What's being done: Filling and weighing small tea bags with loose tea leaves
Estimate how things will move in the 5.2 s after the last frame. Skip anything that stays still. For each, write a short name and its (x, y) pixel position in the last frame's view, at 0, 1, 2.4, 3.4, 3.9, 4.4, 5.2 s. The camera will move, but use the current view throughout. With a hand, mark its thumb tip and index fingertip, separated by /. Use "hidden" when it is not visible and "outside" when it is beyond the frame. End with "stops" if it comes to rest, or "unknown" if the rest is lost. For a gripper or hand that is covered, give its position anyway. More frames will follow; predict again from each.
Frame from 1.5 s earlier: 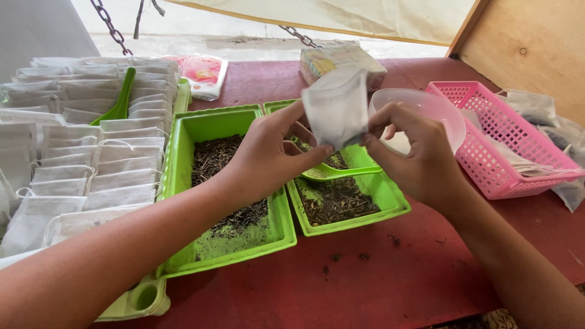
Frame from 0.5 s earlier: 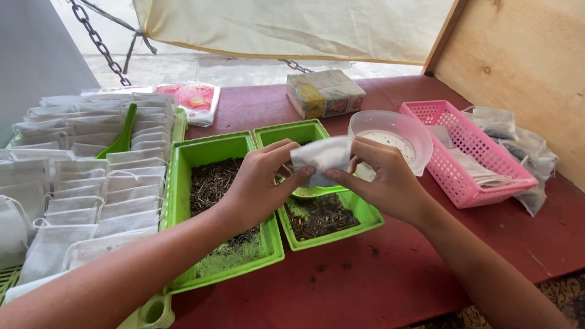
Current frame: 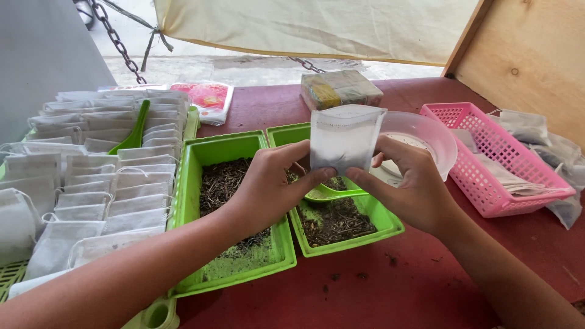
white tea bag filled with leaves: (344, 140) (339, 150) (347, 183) (398, 154) (426, 137) (415, 142) (415, 142)
left hand: (331, 169)/(330, 159) (331, 181)/(333, 155) (327, 178)/(333, 177) (360, 156)/(375, 152) (414, 138)/(403, 129) (406, 106)/(397, 106) (394, 102)/(382, 114)
right hand: (351, 174)/(362, 164) (339, 175)/(340, 173) (346, 182)/(344, 182) (393, 157)/(394, 144) (432, 129)/(447, 134) (436, 134)/(445, 107) (439, 131)/(438, 131)

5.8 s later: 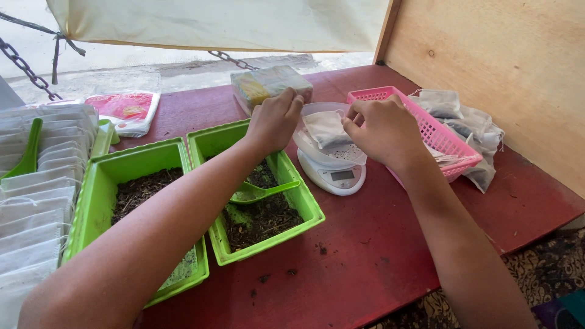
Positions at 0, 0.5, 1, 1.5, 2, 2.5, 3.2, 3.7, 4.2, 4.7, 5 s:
white tea bag filled with leaves: (326, 131) (326, 131) (326, 131) (326, 131) (326, 131) (326, 131) (326, 133) (331, 123) (332, 92) (191, 162) (50, 205)
left hand: (301, 97)/(298, 106) (306, 99)/(302, 107) (300, 107)/(299, 109) (305, 94)/(305, 106) (312, 104)/(308, 108) (310, 110)/(308, 111) (314, 111)/(316, 118) (330, 108)/(317, 95) (326, 96)/(314, 91) (186, 155)/(185, 154) (56, 197)/(71, 180)
right hand: (344, 123)/(346, 124) (353, 125)/(356, 128) (345, 130)/(350, 132) (342, 131)/(350, 136) (348, 128)/(355, 132) (342, 132)/(349, 135) (345, 125)/(342, 122) (348, 115)/(344, 110) (351, 91)/(357, 87) (223, 170)/(209, 152) (106, 197)/(86, 184)

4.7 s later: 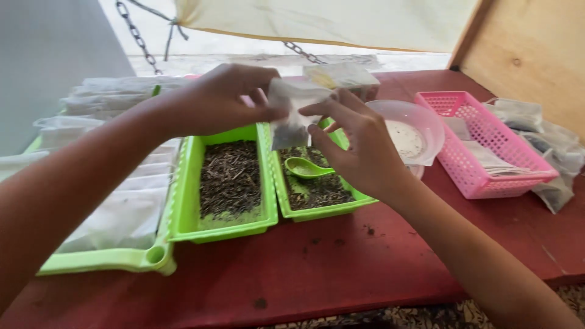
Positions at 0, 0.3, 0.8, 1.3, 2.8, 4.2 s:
white tea bag filled with leaves: (294, 114) (204, 129) (32, 187) (10, 206) hidden hidden
left hand: (282, 114)/(280, 115) (193, 131)/(203, 121) (13, 186)/(9, 183) outside/(8, 194) (471, 117)/(449, 123) (350, 67)/(341, 60)
right hand: (309, 129)/(301, 114) (226, 135)/(214, 124) (79, 213)/(30, 181) (45, 211)/(14, 203) (463, 132)/(461, 143) (340, 126)/(371, 99)

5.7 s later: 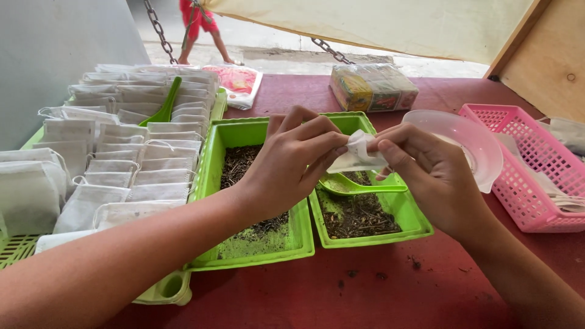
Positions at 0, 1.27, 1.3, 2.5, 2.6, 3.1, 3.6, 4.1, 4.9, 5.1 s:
empty white tea bag: (356, 154) (444, 158) stops
green rectangular plastic tray: (361, 187) (361, 187) (361, 187) (361, 187) (356, 182) (370, 155) (326, 123) (237, 78) (222, 78) (224, 78)
green plastic soup spoon: (355, 187) (355, 187) (355, 187) (355, 187) (359, 168) (379, 142) (333, 106) (303, 113) (284, 133) (281, 138)
left hand: (343, 153)/(349, 147) (317, 160)/(311, 163) (317, 160)/(311, 163) (317, 153)/(303, 142) (316, 154)/(301, 135) (316, 110)/(305, 125) (277, 87)/(271, 71) (191, 46)/(170, 19) (187, 69)/(144, 29) (192, 79)/(140, 25)
right hand: (383, 147)/(373, 151) (368, 196)/(370, 184) (363, 203)/(368, 191) (388, 188)/(387, 157) (387, 185)/(386, 155) (405, 167)/(410, 133) (362, 132)/(367, 94) (336, 130)/(333, 110) (323, 141)/(299, 128) (319, 148)/(296, 135)

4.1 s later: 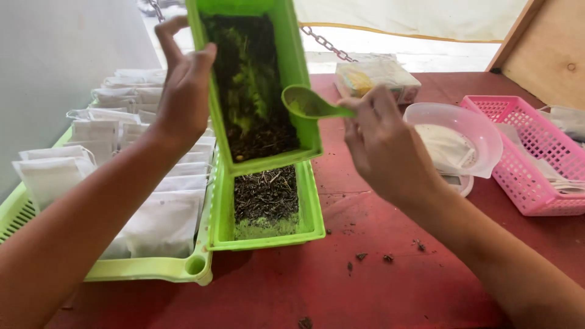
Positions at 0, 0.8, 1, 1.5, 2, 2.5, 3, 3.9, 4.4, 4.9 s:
green rectangular plastic tray: (253, 78) (242, 77) (244, 77) (240, 72) (245, 74) (250, 77) (254, 75) (250, 81) (253, 78) (256, 77)
green plastic soup spoon: (315, 106) (279, 128) (275, 133) (262, 133) (267, 131) (268, 131) (252, 132) (226, 141) (237, 131) (239, 129)
left hand: (212, 50)/(193, 27) (211, 70)/(176, 37) (215, 80)/(175, 33) (201, 60)/(159, 18) (198, 55)/(183, 24) (206, 64)/(202, 47) (213, 70)/(171, 35) (210, 67)/(194, 41) (211, 67)/(204, 49) (211, 65)/(209, 54)
right hand: (345, 121)/(341, 103) (333, 131)/(312, 120) (330, 138)/(309, 126) (330, 141)/(305, 124) (332, 141)/(310, 122) (326, 143)/(308, 124) (329, 136)/(298, 129) (312, 141)/(279, 139) (321, 131)/(283, 128) (324, 131)/(283, 122)

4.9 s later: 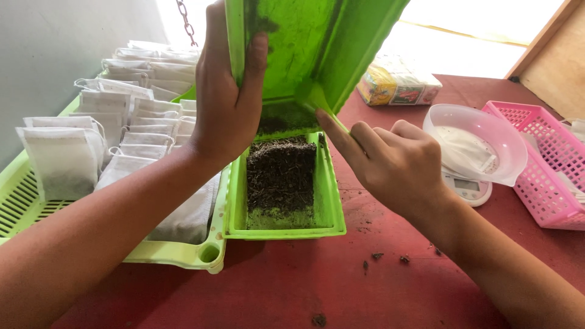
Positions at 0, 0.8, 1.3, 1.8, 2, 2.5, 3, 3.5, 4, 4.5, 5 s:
green rectangular plastic tray: (305, 53) (326, 50) (331, 49) (336, 49) (339, 53) (343, 55) (339, 54) (258, 59) (254, 71) (252, 80) (282, 128)
green rectangular plastic tray: (282, 181) (282, 181) (282, 181) (282, 181) (282, 181) (282, 181) (282, 181) (282, 181) (294, 187) (386, 185) (396, 177)
green plastic soup spoon: (318, 102) (313, 107) (310, 118) (322, 125) (332, 120) (334, 121) (330, 122) (309, 137) (301, 169) (388, 169) (400, 166)
left hand: (256, 35)/(253, 23) (272, 51)/(248, 2) (272, 48)/(256, 4) (275, 49)/outside (280, 54)/(262, 2) (282, 56)/(269, 2) (281, 52)/(263, 2) (211, 19)/(168, 8) (210, 42)/(181, 13) (213, 52)/(202, 35) (252, 87)/(238, 98)
right hand: (362, 121)/(319, 108) (348, 128)/(321, 116) (350, 138)/(321, 124) (368, 132)/(350, 110) (372, 133)/(348, 121) (367, 136)/(379, 159) (364, 137)/(379, 156) (356, 148)/(342, 157) (351, 174)/(327, 189) (427, 166)/(414, 187) (442, 160)/(429, 186)

